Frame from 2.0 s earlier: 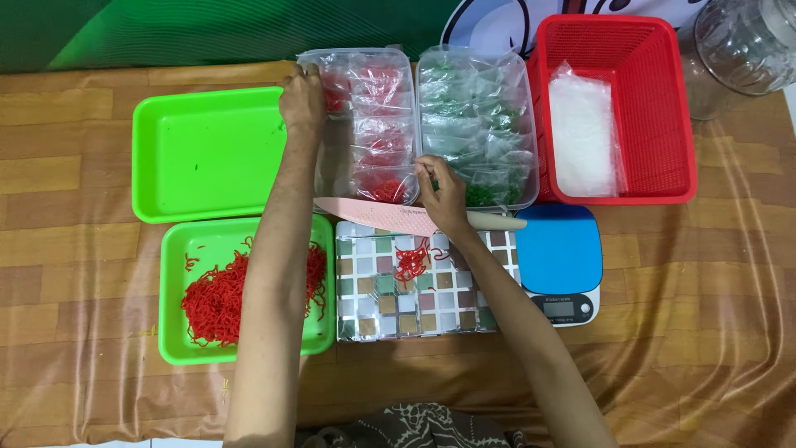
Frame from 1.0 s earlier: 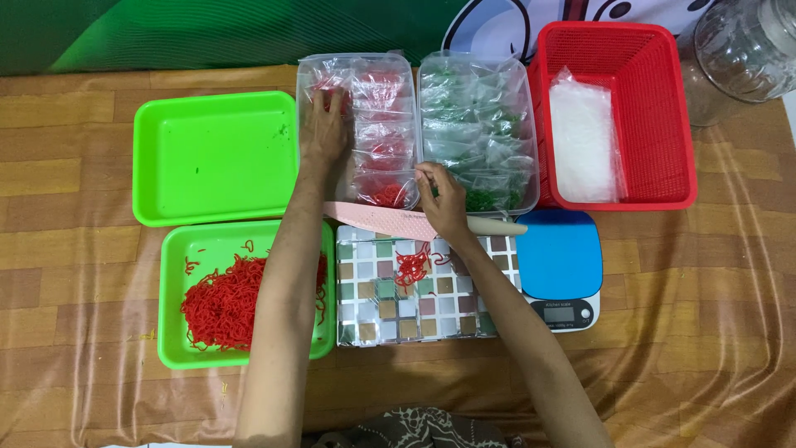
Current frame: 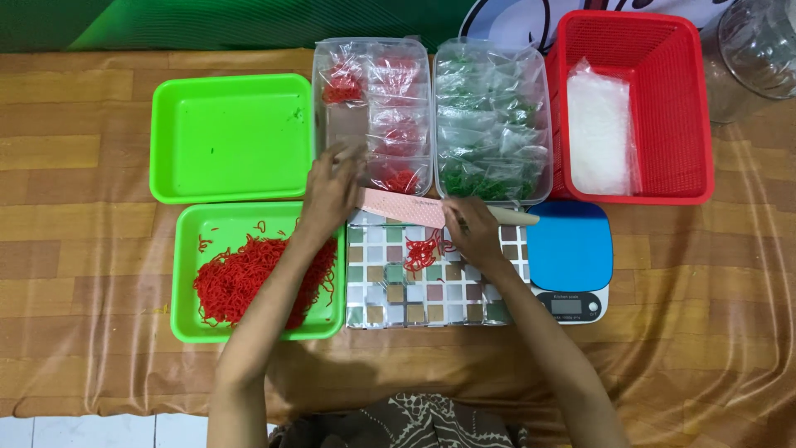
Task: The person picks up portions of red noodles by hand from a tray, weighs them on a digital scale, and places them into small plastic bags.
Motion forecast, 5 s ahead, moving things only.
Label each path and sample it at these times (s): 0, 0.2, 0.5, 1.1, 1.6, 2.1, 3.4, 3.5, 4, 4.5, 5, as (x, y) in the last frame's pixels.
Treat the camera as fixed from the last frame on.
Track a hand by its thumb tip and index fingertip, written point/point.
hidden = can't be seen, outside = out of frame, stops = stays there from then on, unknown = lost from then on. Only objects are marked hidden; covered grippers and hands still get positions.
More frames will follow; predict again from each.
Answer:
left hand: (355, 179)/(359, 153) (335, 209)/(337, 194) (322, 268)/(308, 221) (325, 283)/(315, 233) (304, 293)/(294, 228) (276, 283)/(273, 245) (267, 291)/(251, 248) (259, 288)/(247, 258) (252, 250)/(246, 236) (291, 242)/(286, 225) (298, 296)/(260, 253)
right hand: (446, 210)/(447, 202) (459, 226)/(458, 218) stops

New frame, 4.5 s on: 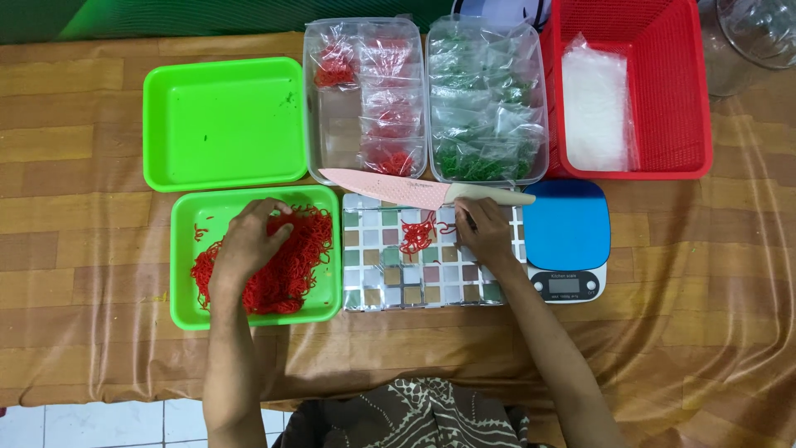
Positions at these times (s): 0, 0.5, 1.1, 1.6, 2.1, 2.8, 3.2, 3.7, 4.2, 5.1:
portion of red noodles: hidden hidden hidden hidden (281, 219) (309, 216) (286, 219) (278, 228) (307, 212) (434, 226)
left hand: (289, 229)/(283, 211) (298, 284)/(259, 241) (264, 244)/(261, 223) (320, 247)/(287, 195) (288, 224)/(289, 202) (320, 219)/(318, 196) (297, 226)/(288, 202) (283, 239)/(278, 220) (315, 214)/(309, 191) (443, 235)/(437, 201)

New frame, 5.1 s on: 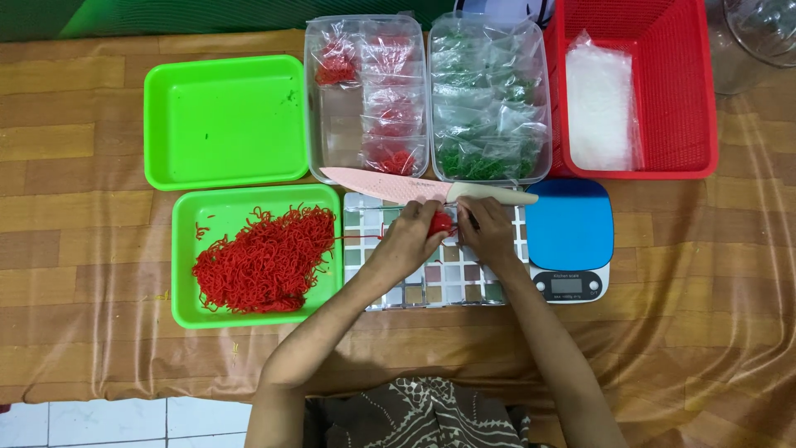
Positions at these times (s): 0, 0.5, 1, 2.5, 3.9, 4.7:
portion of red noodles: (437, 224) (424, 229) (414, 235) (440, 230) (502, 231) (592, 224)
left hand: (445, 234)/(440, 199) (361, 244)/(368, 230) (397, 261)/(393, 221) (402, 245)/(409, 213) (400, 239)/(400, 223) (400, 240)/(399, 224)
right hand: (460, 209)/(461, 199) (464, 208)/(464, 199) (419, 262)/(411, 223) (451, 257)/(454, 209) (504, 229)/(504, 214) (589, 219)/(592, 206)

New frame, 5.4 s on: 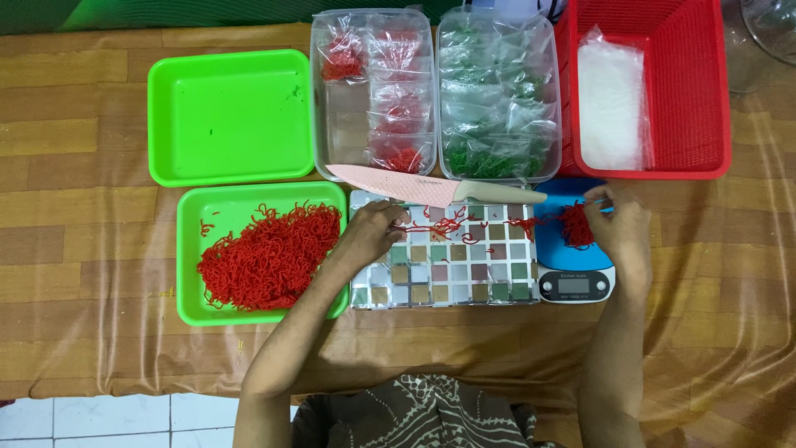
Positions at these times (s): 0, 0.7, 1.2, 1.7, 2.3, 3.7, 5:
left hand: (405, 238)/(402, 221) (404, 237)/(403, 220) (404, 237)/(402, 221) (404, 237)/(401, 220) (405, 237)/(404, 220) (403, 223)/(388, 199) (404, 225)/(393, 209)
right hand: (590, 200)/(590, 194) (519, 236)/(531, 214) (540, 224)/(540, 214) (544, 213)/(545, 202) (489, 228)/(489, 212) (561, 235)/(569, 206) (612, 208)/(614, 198)

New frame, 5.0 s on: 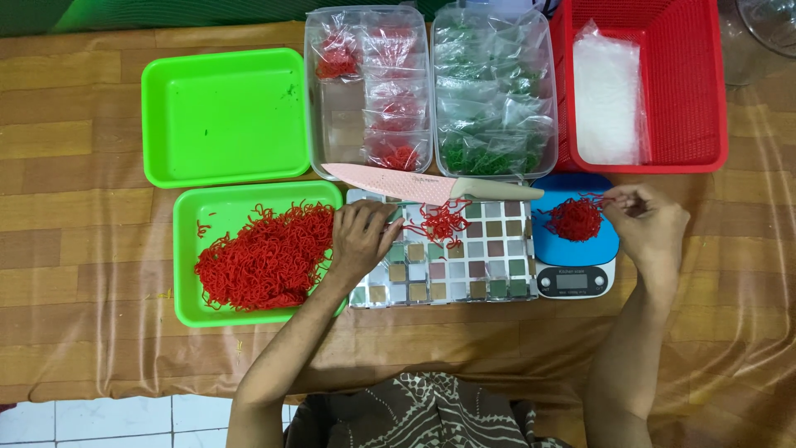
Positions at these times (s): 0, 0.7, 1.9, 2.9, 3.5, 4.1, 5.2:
right hand: (609, 203)/(611, 193) (574, 205)/(576, 192) (476, 233)/(470, 214) (584, 213)/(587, 204) (607, 214)/(609, 206) (642, 195)/(644, 184) (485, 243)/(487, 212)

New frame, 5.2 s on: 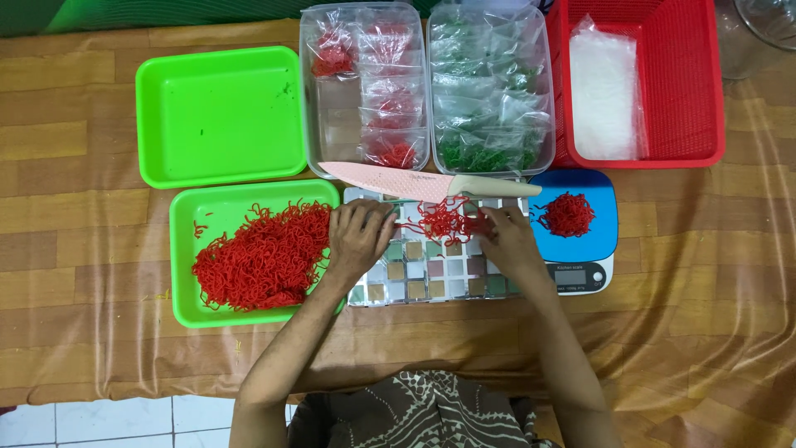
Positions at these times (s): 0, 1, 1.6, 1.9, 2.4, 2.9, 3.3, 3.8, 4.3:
right hand: (482, 240)/(484, 209) (560, 231)/(570, 195) (533, 216)/(535, 203) (553, 220)/(554, 211) (534, 224)/(535, 219) (560, 208)/(563, 204) (603, 193)/(608, 196) (604, 196)/(607, 200) (576, 221)/(576, 205)

